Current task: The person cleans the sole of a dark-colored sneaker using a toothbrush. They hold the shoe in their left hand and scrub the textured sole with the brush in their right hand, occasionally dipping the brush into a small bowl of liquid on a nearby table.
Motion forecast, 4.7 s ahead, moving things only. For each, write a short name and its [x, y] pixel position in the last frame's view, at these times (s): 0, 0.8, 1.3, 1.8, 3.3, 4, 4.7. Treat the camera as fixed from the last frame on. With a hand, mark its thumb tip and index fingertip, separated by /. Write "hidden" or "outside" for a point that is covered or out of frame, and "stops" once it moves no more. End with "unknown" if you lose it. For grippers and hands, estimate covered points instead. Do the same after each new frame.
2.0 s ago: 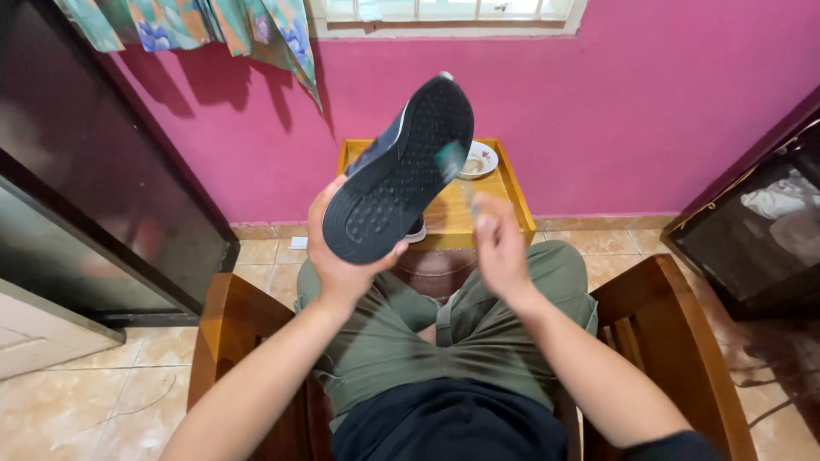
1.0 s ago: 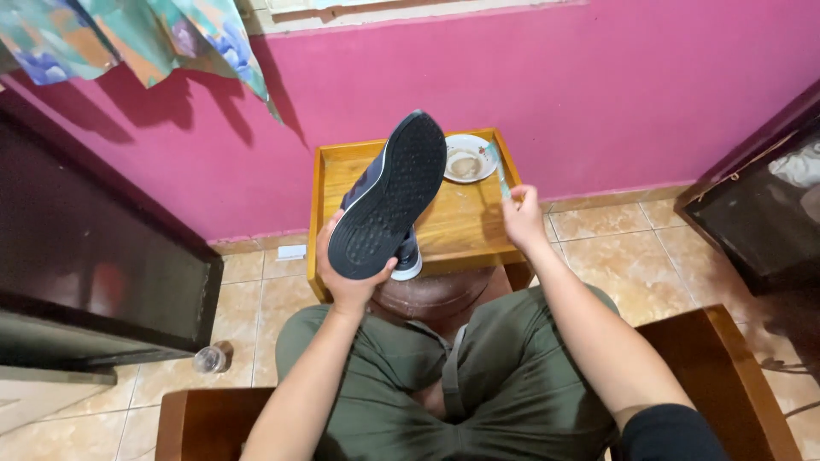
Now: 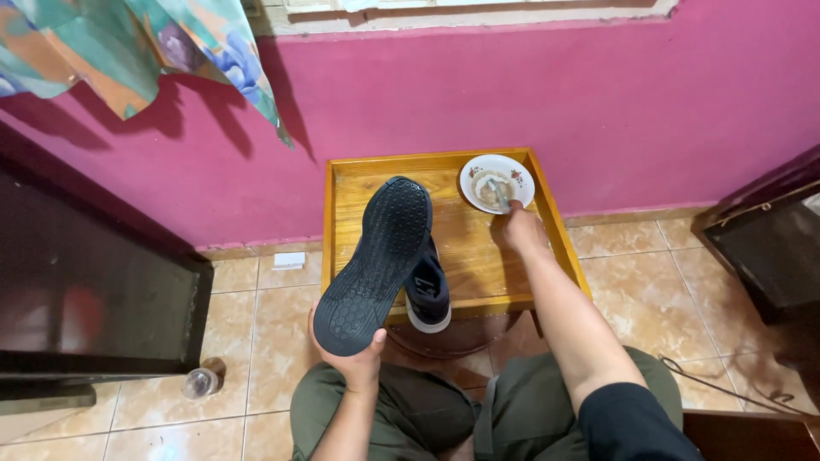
dark navy sneaker with black sole: [377, 266] [386, 277] [377, 277] [410, 253] [484, 260] [467, 239] [473, 237]
teal toothbrush: [504, 204] [532, 198] [534, 200] [477, 220] [479, 273] [503, 253] [514, 214]
left hand: [381, 331]/[317, 310] [393, 342]/[323, 322] [388, 339]/[317, 321] [424, 311]/[349, 281] [489, 327]/[420, 267] [482, 302]/[407, 258] [482, 291]/[419, 241]
right hand: [503, 220]/[508, 203] [542, 221]/[541, 204] [547, 226]/[543, 211] [498, 260]/[495, 236] [525, 296]/[508, 285] [542, 277]/[529, 264] [544, 244]/[530, 227]

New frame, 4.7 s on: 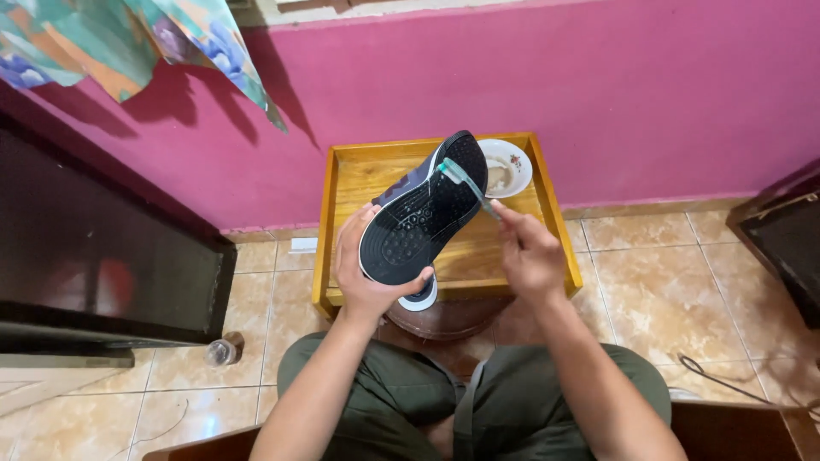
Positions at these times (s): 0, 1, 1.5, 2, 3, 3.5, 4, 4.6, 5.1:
dark navy sneaker with black sole: [424, 211] [428, 222] [421, 218] [432, 224] [435, 233] [432, 230] [429, 217] [425, 210] [417, 199]
teal toothbrush: [478, 193] [500, 193] [485, 207] [460, 234] [457, 226] [452, 224] [477, 218] [481, 210] [463, 233]
left hand: [434, 264]/[370, 214] [425, 287]/[361, 228] [425, 284]/[352, 224] [436, 285]/[375, 219] [444, 282]/[394, 213] [439, 277]/[392, 205] [437, 272]/[376, 206] [432, 273]/[363, 215] [436, 270]/[356, 219]
right hand: [507, 224]/[493, 206] [525, 229]/[512, 214] [515, 243]/[501, 222] [496, 262]/[478, 251] [489, 256]/[474, 238] [487, 255]/[470, 240] [506, 250]/[493, 233] [514, 245]/[497, 230] [497, 264]/[485, 267]

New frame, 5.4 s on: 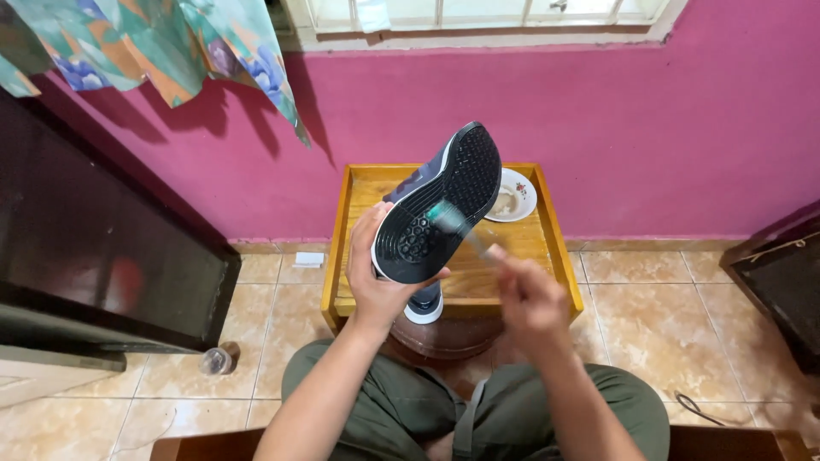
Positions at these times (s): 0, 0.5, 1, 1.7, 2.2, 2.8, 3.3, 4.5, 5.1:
dark navy sneaker with black sole: [438, 205] [438, 210] [439, 206] [444, 204] [447, 208] [448, 212] [408, 189] [427, 254] [438, 266]
teal toothbrush: [474, 238] [452, 256] [461, 253] [422, 274] [500, 227] [469, 237] [444, 239] [414, 226] [438, 214]
left hand: [450, 268]/[381, 215] [442, 272]/[378, 217] [445, 270]/[378, 216] [444, 268]/[382, 214] [446, 274]/[382, 213] [452, 273]/[394, 209] [429, 246]/[360, 191] [417, 304]/[392, 215] [420, 313]/[404, 219]
right hand: [506, 271]/[490, 259] [482, 288]/[469, 279] [479, 282]/[475, 299] [456, 300]/[445, 290] [528, 259]/[518, 260] [501, 257]/[491, 244] [481, 252]/[469, 241] [429, 208]/[441, 199] [452, 196]/[468, 180]

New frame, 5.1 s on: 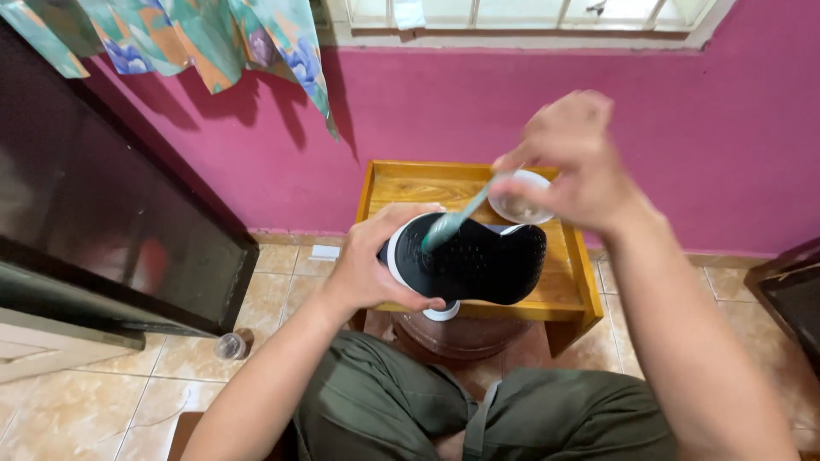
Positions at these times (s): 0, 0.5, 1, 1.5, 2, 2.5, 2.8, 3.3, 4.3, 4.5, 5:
dark navy sneaker with black sole: [468, 259] [470, 261] [459, 209] [468, 232] [494, 283] [488, 341] [493, 356] [498, 420] outside [442, 460] outside
teal toothbrush: [470, 207] [480, 227] [487, 204] [471, 258] [499, 326] [518, 361] [574, 354] [611, 356] [584, 419] outside [533, 451]
left hand: [447, 305]/[437, 211] [449, 305]/[439, 214] [461, 277]/[399, 198] [468, 313]/[395, 244] [488, 369]/[406, 291] [487, 430]/[383, 352] [488, 446]/[381, 365] outside/[384, 425] outside outside outside
right hand: [486, 191]/[502, 176] [492, 206]/[509, 193] [507, 197]/[518, 193] [488, 251]/[501, 243] [516, 325]/[536, 318] [538, 362]/[551, 362] [597, 357]/[605, 371] [635, 361]/[658, 355] outside/[616, 450] outside outside

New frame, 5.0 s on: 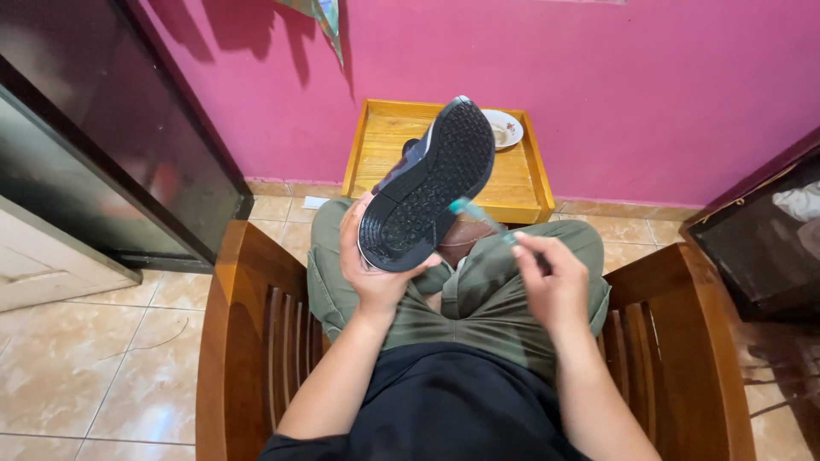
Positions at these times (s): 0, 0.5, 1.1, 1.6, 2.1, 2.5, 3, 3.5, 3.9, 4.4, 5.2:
dark navy sneaker with black sole: [427, 187] [437, 194] [444, 193] [470, 231] [483, 234] [487, 234] [466, 215] [455, 206] [458, 207] [471, 231] [471, 233]
teal toothbrush: [493, 225] [498, 230] [499, 233] [505, 241] [524, 213] [520, 214] [512, 215] [504, 251] [508, 255] [471, 259] [474, 250]
left hand: [445, 259]/[362, 208] [451, 265]/[374, 210] [453, 272]/[376, 208] [457, 293]/[407, 200] [457, 289]/[418, 202] [460, 294]/[413, 202] [469, 281]/[398, 207] [470, 275]/[388, 209] [467, 280]/[385, 208] [489, 295]/[428, 221] [479, 295]/[424, 220]
right hand: [517, 251]/[517, 239] [517, 252]/[517, 240] [526, 253]/[526, 243] [523, 231]/[539, 217] [544, 207]/[555, 186] [533, 206]/[543, 188] [538, 213]/[549, 200] [517, 257]/[527, 252] [520, 259]/[532, 247] [489, 257]/[503, 237] [488, 252]/[504, 241]

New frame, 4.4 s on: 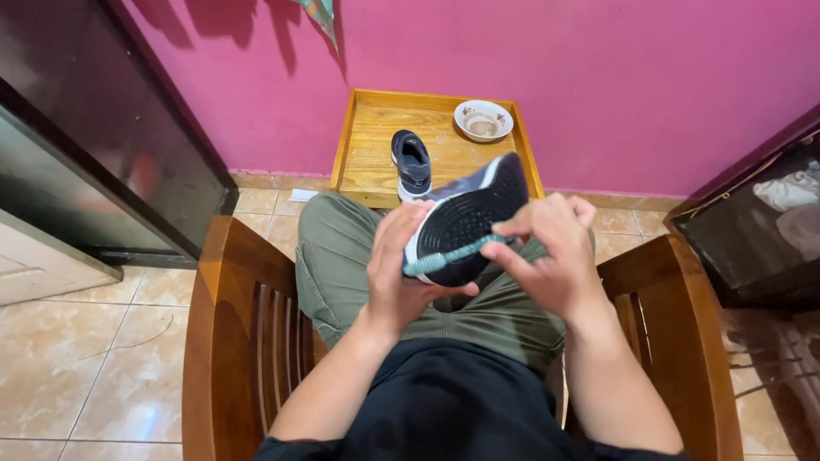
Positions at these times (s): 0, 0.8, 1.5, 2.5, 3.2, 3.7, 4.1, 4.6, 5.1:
dark navy sneaker with black sole: [464, 224] [464, 226] [448, 207] [455, 207] [462, 210] [470, 215] [464, 213] [463, 215] [471, 217]
teal toothbrush: [464, 252] [467, 243] [486, 227] [502, 220] [486, 225] [524, 209] [513, 213] [483, 235] [499, 226]
left hand: [482, 289]/[419, 214] [472, 289]/[416, 212] [452, 268]/[390, 205] [458, 282]/[396, 219] [467, 288]/[409, 227] [460, 280]/[410, 228] [461, 293]/[408, 224] [446, 292]/[413, 223] [455, 279]/[410, 228]
right hand: [482, 250]/[496, 230] [481, 245]/[496, 234] [502, 244]/[506, 239] [513, 235]/[516, 232] [497, 239]/[502, 237] [538, 228]/[542, 227] [528, 234]/[533, 229] [499, 252]/[502, 244] [515, 245]/[518, 238]

